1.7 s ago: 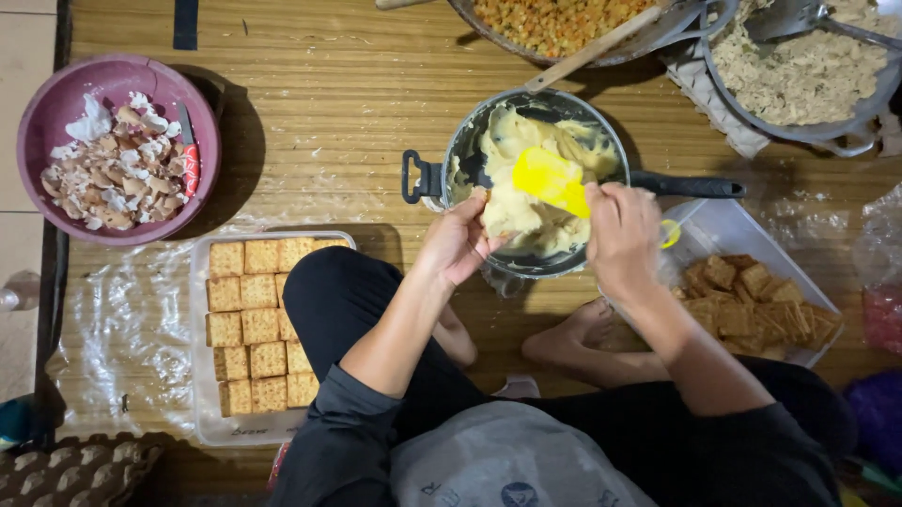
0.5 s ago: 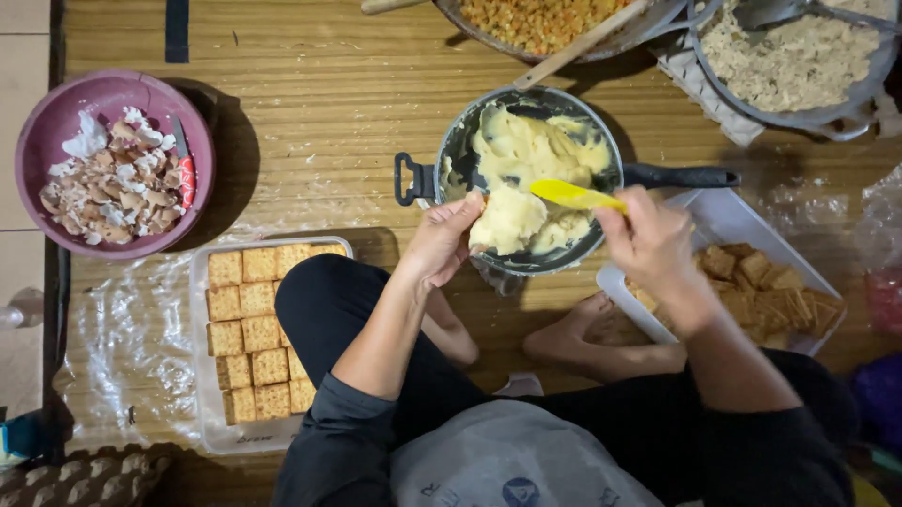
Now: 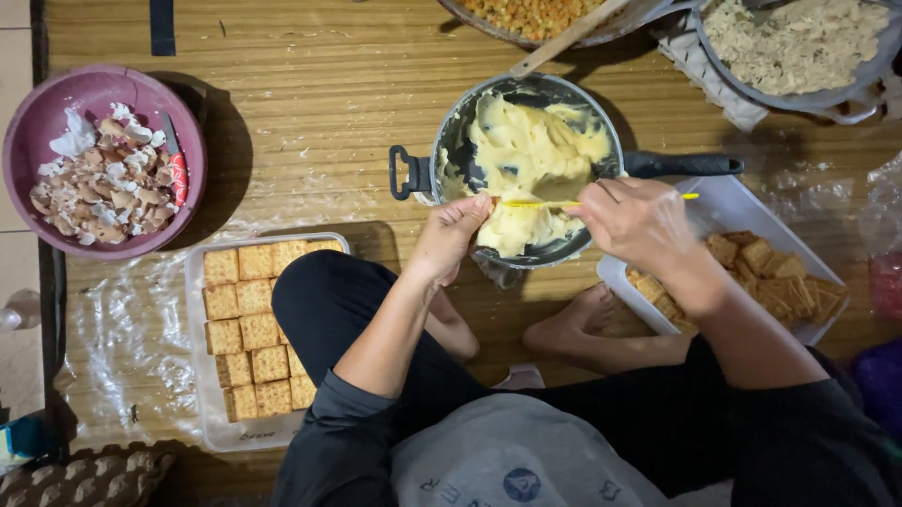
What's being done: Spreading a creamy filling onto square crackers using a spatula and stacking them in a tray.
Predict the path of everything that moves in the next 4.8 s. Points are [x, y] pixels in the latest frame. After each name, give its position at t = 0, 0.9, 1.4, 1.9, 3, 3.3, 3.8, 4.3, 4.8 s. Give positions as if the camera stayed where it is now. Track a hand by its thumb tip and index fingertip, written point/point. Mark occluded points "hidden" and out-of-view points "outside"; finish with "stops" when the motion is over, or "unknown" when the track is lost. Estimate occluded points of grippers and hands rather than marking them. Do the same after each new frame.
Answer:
yellow plastic spatula: [578, 203] [563, 203] [551, 205] [546, 238] [558, 252] stops
square cracker with creamy filling: [510, 225] [501, 207] [503, 210] [495, 205] [497, 195] [499, 198] stops
plain square cracker: hidden hidden hidden hidden hidden hidden [640, 260] [659, 255] [695, 228]
left hand: [485, 196]/[497, 201] [469, 185]/[485, 192] [474, 185]/[489, 194] [466, 181]/[479, 188] [464, 181]/[478, 182] [462, 186]/[477, 187] [466, 185]/[481, 188] stops
right hand: [578, 208]/[600, 211] [572, 227]/[578, 223] [559, 229]/[567, 226] [575, 235]/[587, 214] [652, 279]/[656, 279] [626, 261]/[634, 265] [641, 277]/[653, 263] [663, 259]/[676, 249] [705, 235]/[711, 237]

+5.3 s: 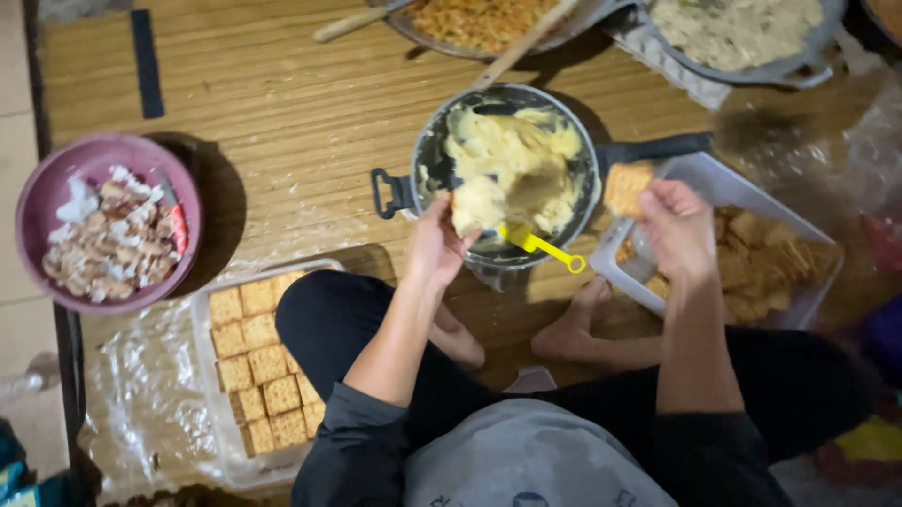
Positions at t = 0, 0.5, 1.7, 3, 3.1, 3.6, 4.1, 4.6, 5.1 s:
yellow plastic spatula: [538, 245] [538, 245] hidden [522, 238] [519, 236] [525, 252] [535, 246] [559, 273] [579, 204]
square cracker with creamy filling: [478, 206] [470, 217] [483, 208] [464, 193] [464, 193] [454, 184] [449, 193] [466, 192] [482, 189]
plain square cracker: [627, 189] [501, 211] [487, 218] [460, 196] [460, 196] [451, 186] [447, 196] [464, 195] [473, 199]
left hand: [444, 192]/[463, 192] [430, 182]/[473, 196] [492, 220]/[475, 197] [480, 195]/[463, 185] [478, 193]/[461, 185] [462, 187]/[453, 180] [458, 196]/[450, 187] [479, 190]/[462, 183] [496, 206]/[478, 182]
right hand: [645, 192]/[648, 186] [518, 209]/[523, 197] [491, 233]/[499, 209] [541, 243]/[542, 240] [541, 245]/[540, 243] [546, 264]/[536, 261] [572, 269]/[548, 257] [565, 282]/[564, 286] [589, 223]/[584, 221]

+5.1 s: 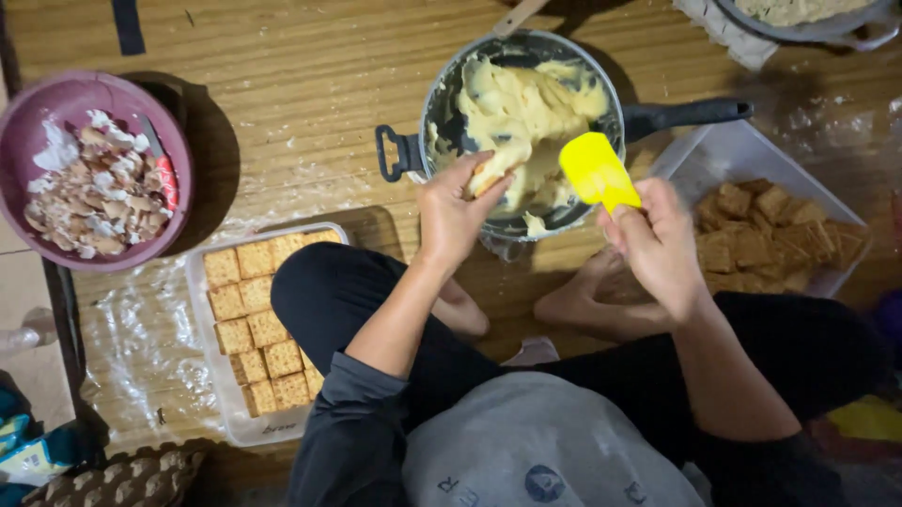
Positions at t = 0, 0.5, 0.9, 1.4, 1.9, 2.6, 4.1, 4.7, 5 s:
yellow plastic spatula: [609, 186] [548, 187] [554, 184] [572, 170] [569, 164] [542, 172] [611, 193] [552, 187] [578, 175]
square cracker with creamy filling: [500, 163] [490, 184] [495, 188] [506, 180] [497, 172] [489, 181] [501, 163] [499, 184] [516, 181]
plain square cracker: [489, 175] [490, 191] [495, 195] [508, 187] [499, 179] [490, 188] [500, 171] [500, 190] [516, 188]
left hand: [514, 183]/[496, 155] [511, 194]/[501, 164] [514, 196]/[504, 169] [517, 198]/[506, 172] [517, 187]/[499, 160] [510, 190]/[492, 171] [519, 181]/[496, 159] [523, 188]/[513, 168] [530, 194]/[519, 173]
right hand: [616, 206]/[610, 204] [547, 197]/[564, 192] [557, 193]/[572, 191] [572, 180]/[586, 176] [565, 169]/[577, 173] [540, 181]/[559, 182] [614, 195]/[623, 199] [554, 193]/[573, 195] [572, 182]/[589, 183]

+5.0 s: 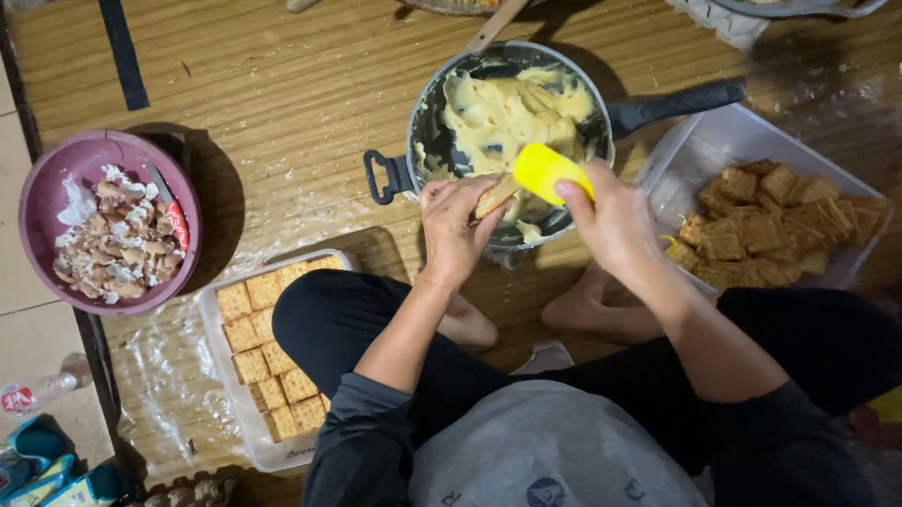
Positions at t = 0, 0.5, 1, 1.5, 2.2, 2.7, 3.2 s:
yellow plastic spatula: [561, 179] [615, 197] [549, 186] [537, 190] [602, 185] [564, 176] [553, 177]
square cracker with creamy filling: [496, 193] [469, 188] [485, 190] [485, 196] [471, 185] [489, 198] [493, 189]
plain square cracker: [498, 200] [464, 189] [486, 197] [486, 203] [468, 191] [488, 206] [494, 199]
left hand: [512, 204]/[498, 185] [488, 192]/[462, 181] [509, 203]/[494, 181] [506, 203]/[493, 180] [491, 197]/[476, 176] [504, 213]/[487, 183] [510, 204]/[492, 174]
right hand: [555, 187]/[574, 186] [616, 200]/[626, 199] [543, 201]/[560, 192] [540, 196]/[558, 199] [606, 189]/[618, 196] [564, 183]/[578, 187] [554, 184]/[565, 194]

